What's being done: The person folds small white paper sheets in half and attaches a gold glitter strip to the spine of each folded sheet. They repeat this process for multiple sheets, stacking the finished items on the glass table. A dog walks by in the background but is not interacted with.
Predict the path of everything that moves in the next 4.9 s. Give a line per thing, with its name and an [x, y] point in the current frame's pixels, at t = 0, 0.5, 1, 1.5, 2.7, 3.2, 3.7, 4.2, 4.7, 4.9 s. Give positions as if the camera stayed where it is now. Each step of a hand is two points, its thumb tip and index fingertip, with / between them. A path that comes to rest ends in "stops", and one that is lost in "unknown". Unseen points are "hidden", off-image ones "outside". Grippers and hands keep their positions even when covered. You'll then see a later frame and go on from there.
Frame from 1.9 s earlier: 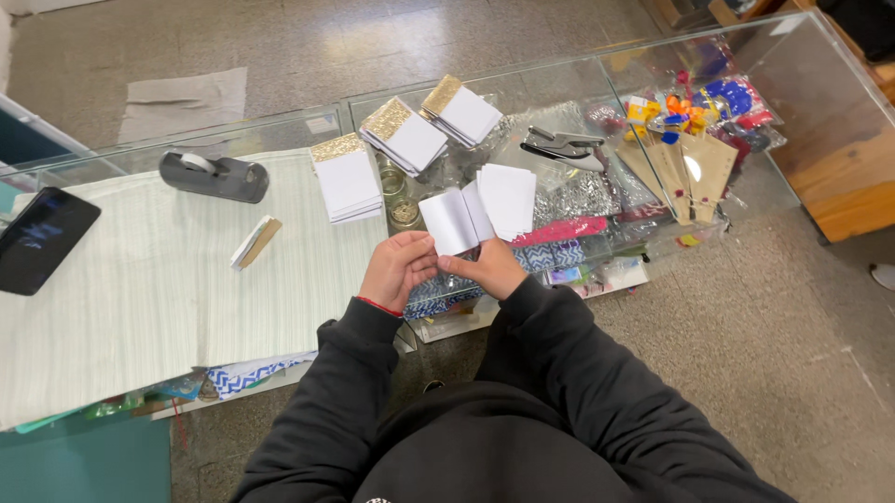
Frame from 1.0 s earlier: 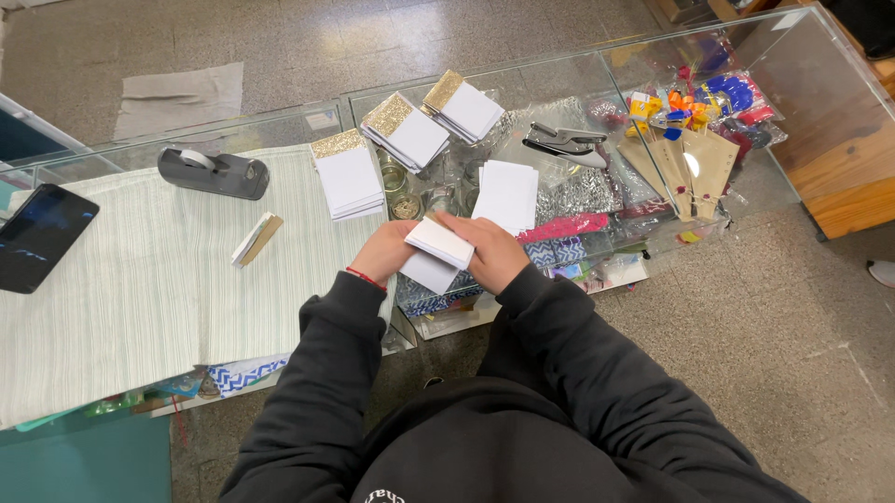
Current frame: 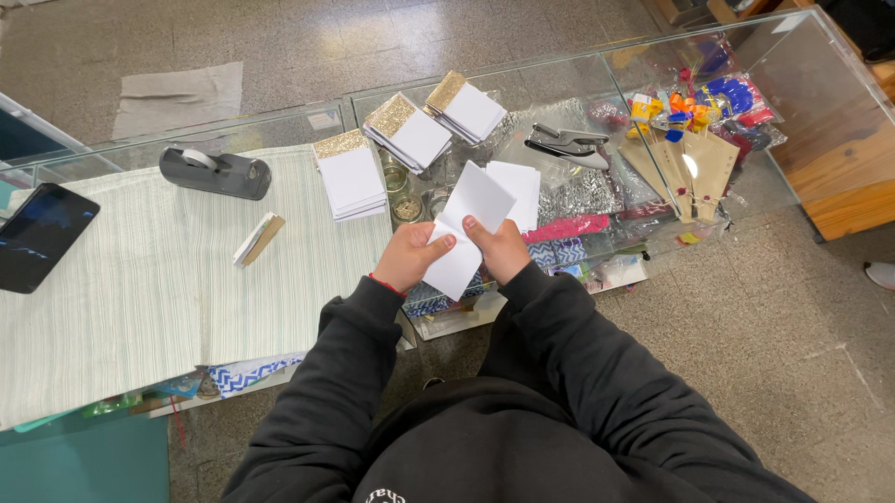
white paper sheets: [477, 200] [497, 183] [501, 199] [513, 186] stops
white paper sheets: [450, 263] [446, 257] [426, 238] [436, 230] [455, 238] [450, 242] [449, 248] [439, 248] stops
folded gold glitter strip: hidden [460, 219] [431, 200] [438, 191] [450, 206] [447, 210] [447, 211] [440, 213] stops
left hand: [457, 237]/[454, 248] [448, 239]/[444, 249] [422, 218]/[423, 222] [435, 211]/[431, 213] [437, 216]/[449, 214] [455, 225]/[451, 228] [452, 226]/[446, 229] [447, 227]/[441, 235] stops
right hand: [454, 209]/[461, 226] [478, 188]/[482, 201] [520, 201]/[496, 182] [463, 218]/[455, 207] [460, 221]/[465, 197] [462, 221]/[462, 211] [463, 221]/[462, 211] [453, 226]/[452, 214] stops

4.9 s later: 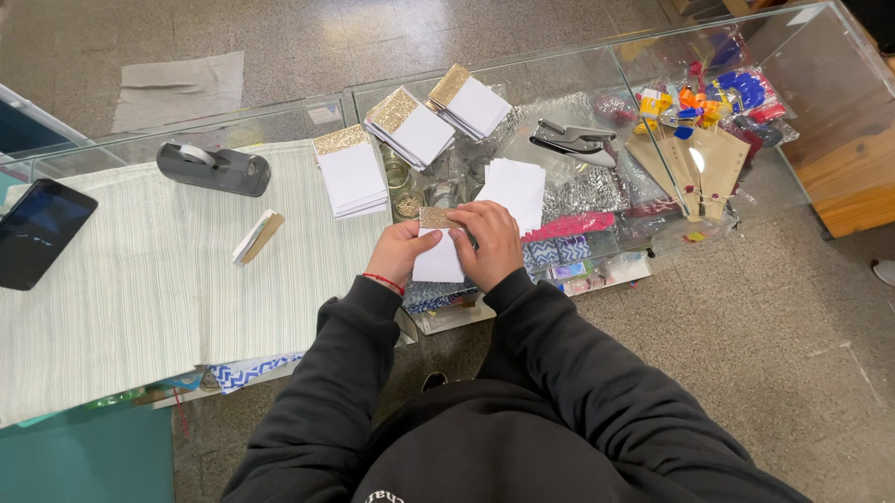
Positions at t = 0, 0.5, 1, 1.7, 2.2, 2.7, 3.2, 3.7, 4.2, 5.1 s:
white paper sheets: [439, 251] [438, 254] [438, 254] [436, 257] [436, 256] [437, 256] [440, 260] [446, 263] [451, 259] [454, 262]
right hand: [450, 229]/[449, 216] [449, 229]/[452, 217] [448, 229]/[451, 218] [448, 232]/[451, 221] [447, 231]/[449, 218] [453, 226]/[455, 224] [455, 232]/[461, 230] stops

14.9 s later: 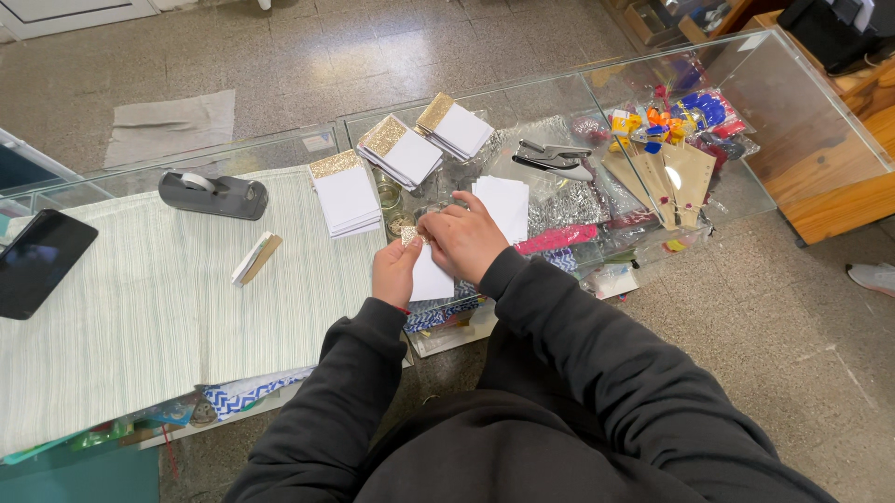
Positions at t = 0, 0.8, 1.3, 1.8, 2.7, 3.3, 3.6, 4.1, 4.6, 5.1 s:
white paper sheets: [429, 272] [430, 269] [434, 267] [435, 264] [475, 221] [495, 208] [504, 197] stops
folded gold glitter strip: [413, 235] [417, 233] [420, 232] [422, 226] [544, 200] [533, 205] [541, 200] [495, 224] [472, 235] [470, 238]
left hand: [411, 241]/[411, 260] [414, 238]/[417, 256] [432, 246]/[429, 252] [433, 247]/[432, 249] [479, 210]/[468, 196] [486, 223]/[469, 201] [492, 229]/[475, 199] [502, 245]/[484, 214] [476, 243]/[471, 229] [474, 244]/[471, 231]
right hand: [433, 238]/[431, 234] [433, 241]/[433, 224] [435, 238]/[437, 235] [441, 233]/[441, 231] [549, 207]/[545, 206] [539, 210]/[536, 211] [547, 205]/[542, 205] [500, 231]/[499, 229] [486, 241]/[481, 240] [482, 243]/[481, 240]

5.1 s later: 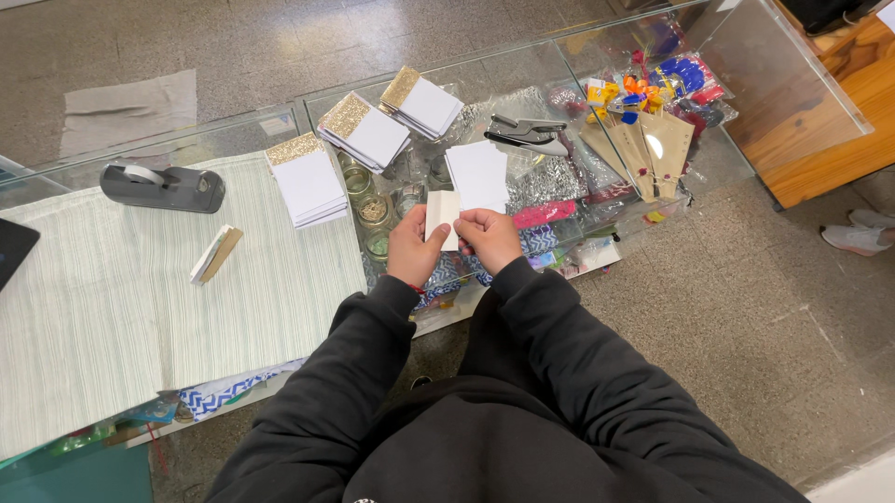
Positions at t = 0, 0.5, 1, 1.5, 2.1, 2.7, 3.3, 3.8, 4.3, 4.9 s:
folded gold glitter strip: [442, 219] [440, 218] [443, 220] [445, 221] [432, 219] [437, 219] [434, 220] [429, 217] [424, 217] [216, 230]
left hand: [445, 226]/[441, 212] [444, 222]/[440, 210] [450, 224]/[446, 214] [452, 224]/[444, 216] [438, 214]/[435, 212] [442, 217]/[440, 215] [441, 218]/[439, 212] [437, 215]/[434, 214] [428, 216]/[427, 213] [209, 242]/[193, 230]
right hand: [455, 224]/[454, 222] [461, 226]/[453, 221] [458, 228]/[454, 227] [457, 231]/[454, 232] [466, 223]/[463, 223] [529, 230]/[520, 217] [471, 285]/[499, 228] [553, 195]/[588, 161] [556, 170]/[589, 138] [522, 210]/[551, 167]

